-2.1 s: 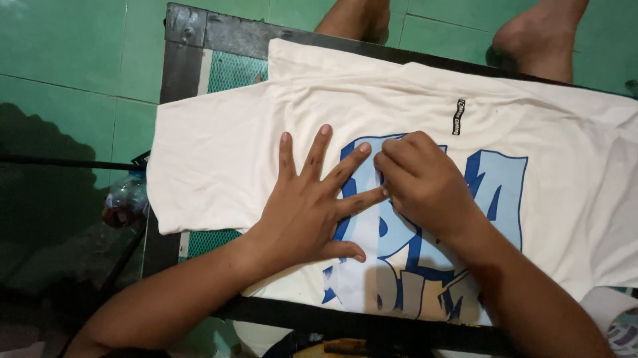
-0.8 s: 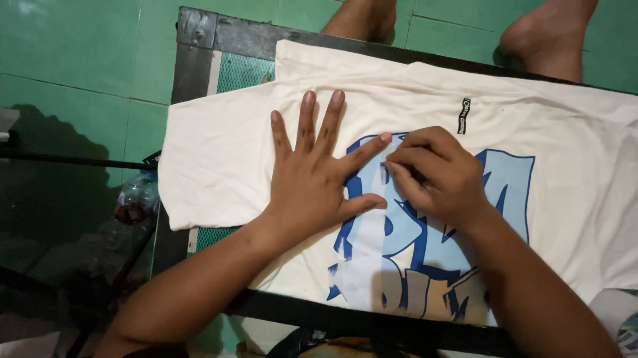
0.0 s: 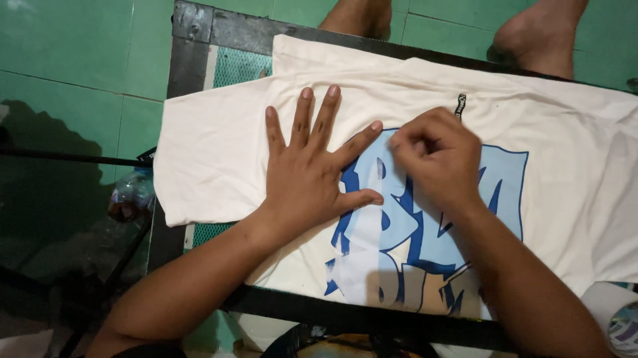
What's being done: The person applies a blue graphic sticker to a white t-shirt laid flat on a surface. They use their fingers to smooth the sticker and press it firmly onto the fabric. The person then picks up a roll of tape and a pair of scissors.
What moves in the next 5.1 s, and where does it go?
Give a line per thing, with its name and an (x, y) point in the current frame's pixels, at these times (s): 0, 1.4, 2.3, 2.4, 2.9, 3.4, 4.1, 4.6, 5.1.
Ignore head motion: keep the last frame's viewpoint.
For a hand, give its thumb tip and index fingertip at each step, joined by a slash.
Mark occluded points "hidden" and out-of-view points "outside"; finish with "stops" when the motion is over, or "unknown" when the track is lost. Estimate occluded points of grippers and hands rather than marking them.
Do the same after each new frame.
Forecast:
small wad of translucent tape: (391, 145) (399, 142) (405, 131) (402, 138) (384, 151) (380, 153) (394, 143) (387, 146) (383, 147)
right hand: (398, 137)/(396, 141) (403, 134)/(407, 138) (409, 137)/(409, 133) (402, 146)/(426, 123) (393, 151)/(392, 139) (381, 158)/(382, 149) (400, 144)/(416, 126) (390, 157)/(399, 133) (391, 153)/(394, 137)

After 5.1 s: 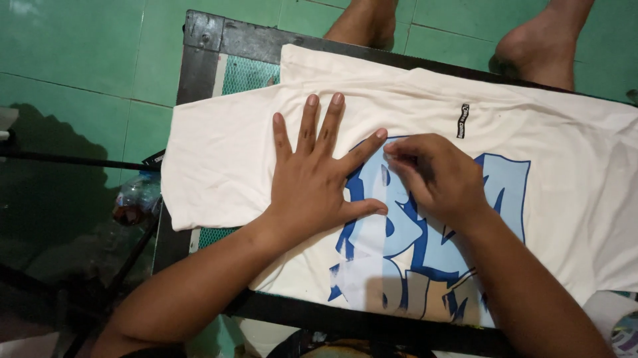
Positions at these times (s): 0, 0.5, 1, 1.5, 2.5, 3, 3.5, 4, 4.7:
left hand: (389, 210)/(385, 127) (390, 209)/(384, 128) (390, 208)/(384, 128) (389, 210)/(385, 128) (396, 201)/(404, 120) (391, 191)/(396, 114) (394, 189)/(403, 120) (394, 197)/(400, 120) (393, 203)/(402, 120)
right hand: (395, 162)/(398, 146) (385, 172)/(385, 164) (387, 168)/(382, 163) (387, 163)/(391, 161) (394, 163)/(391, 164) (402, 160)/(398, 160) (384, 161)/(387, 163) (383, 168)/(390, 168) (378, 170)/(386, 169)

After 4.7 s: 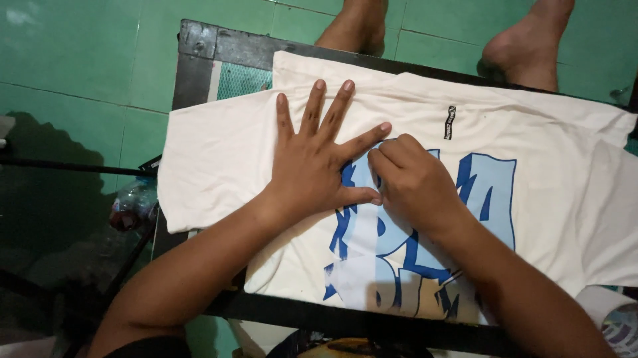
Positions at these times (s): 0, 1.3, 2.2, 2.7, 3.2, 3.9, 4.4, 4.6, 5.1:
right hand: (369, 171)/(377, 169) (387, 161)/(382, 165) (370, 176)/(378, 178) (391, 157)/(386, 161) (380, 165)/(382, 167) (379, 167)/(380, 170) (382, 167)/(381, 169) (380, 172)/(381, 173) (392, 158)/(392, 156)

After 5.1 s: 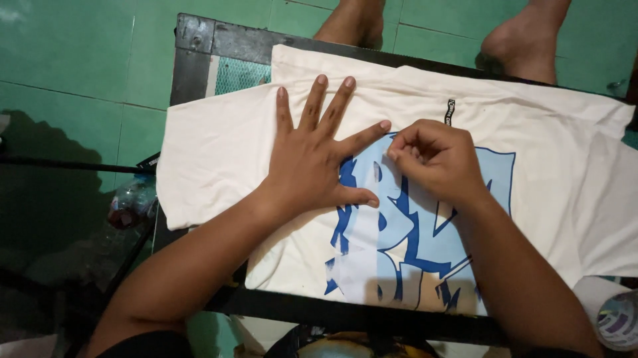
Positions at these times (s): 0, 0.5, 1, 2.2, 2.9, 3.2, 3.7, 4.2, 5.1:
small wad of translucent tape: (389, 155) hidden hidden (380, 161) (399, 145) (375, 162) (387, 155) (401, 139) (375, 161)
left hand: (380, 205)/(390, 119) (381, 208)/(391, 118) (380, 209)/(391, 118) (383, 187)/(390, 116) (381, 191)/(387, 116) (383, 187)/(386, 115) (381, 193)/(387, 115) stops
right hand: (392, 152)/(392, 150) (384, 160)/(382, 159) (386, 151)/(381, 151) (385, 158)/(386, 158) (403, 141)/(403, 139) (380, 161)/(380, 161) (395, 153)/(393, 152) (407, 135)/(406, 139) (379, 158)/(382, 159)

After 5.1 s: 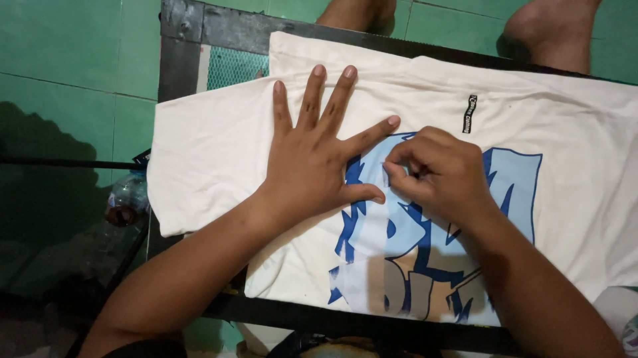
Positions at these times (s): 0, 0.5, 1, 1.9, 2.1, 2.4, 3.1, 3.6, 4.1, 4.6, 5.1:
small wad of translucent tape: (384, 166) (391, 161) (419, 143) (396, 158) (391, 161) (392, 160) (395, 160) (384, 165) (393, 163) (385, 167) (428, 141)
left hand: (388, 201)/(399, 114) (389, 202)/(399, 114) (391, 197)/(401, 115) (405, 208)/(400, 121) (403, 210)/(400, 120) (402, 211)/(400, 118) (402, 214)/(398, 118) (402, 213)/(397, 116) (400, 199)/(393, 115) (397, 215)/(387, 121) (397, 229)/(382, 129)
right hand: (388, 163)/(391, 164) (397, 156)/(398, 157) (420, 142)/(426, 144) (395, 153)/(394, 156) (401, 156)/(403, 157) (392, 167)/(393, 163) (399, 156)/(402, 156) (392, 160)/(394, 162) (396, 161)/(400, 160) (395, 163)/(393, 166) (432, 135)/(438, 141)

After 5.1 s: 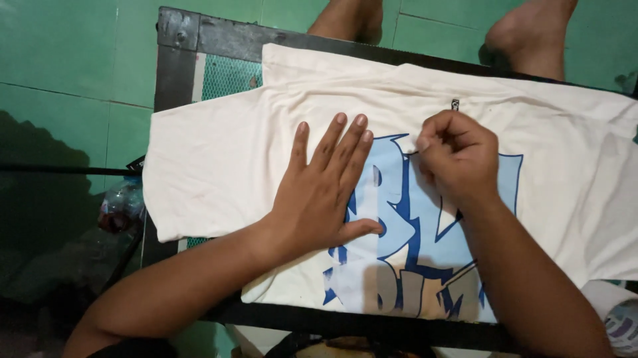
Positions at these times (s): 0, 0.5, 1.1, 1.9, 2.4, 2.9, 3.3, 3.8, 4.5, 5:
small wad of translucent tape: (415, 143) (396, 157) (374, 169) (373, 165) (393, 150) (376, 166) (379, 165) (394, 150) (375, 168) (382, 167)
left hand: (387, 228)/(371, 132) (385, 240)/(396, 173) (367, 266)/(395, 187) stops
right hand: (418, 138)/(424, 144) (399, 154)/(402, 153) (378, 168)/(377, 165) (378, 164)/(383, 160) (397, 149)/(399, 146) (384, 168)/(384, 156) (383, 160)/(396, 150) (398, 143)/(422, 132) (380, 162)/(399, 165) (386, 164)/(405, 156)

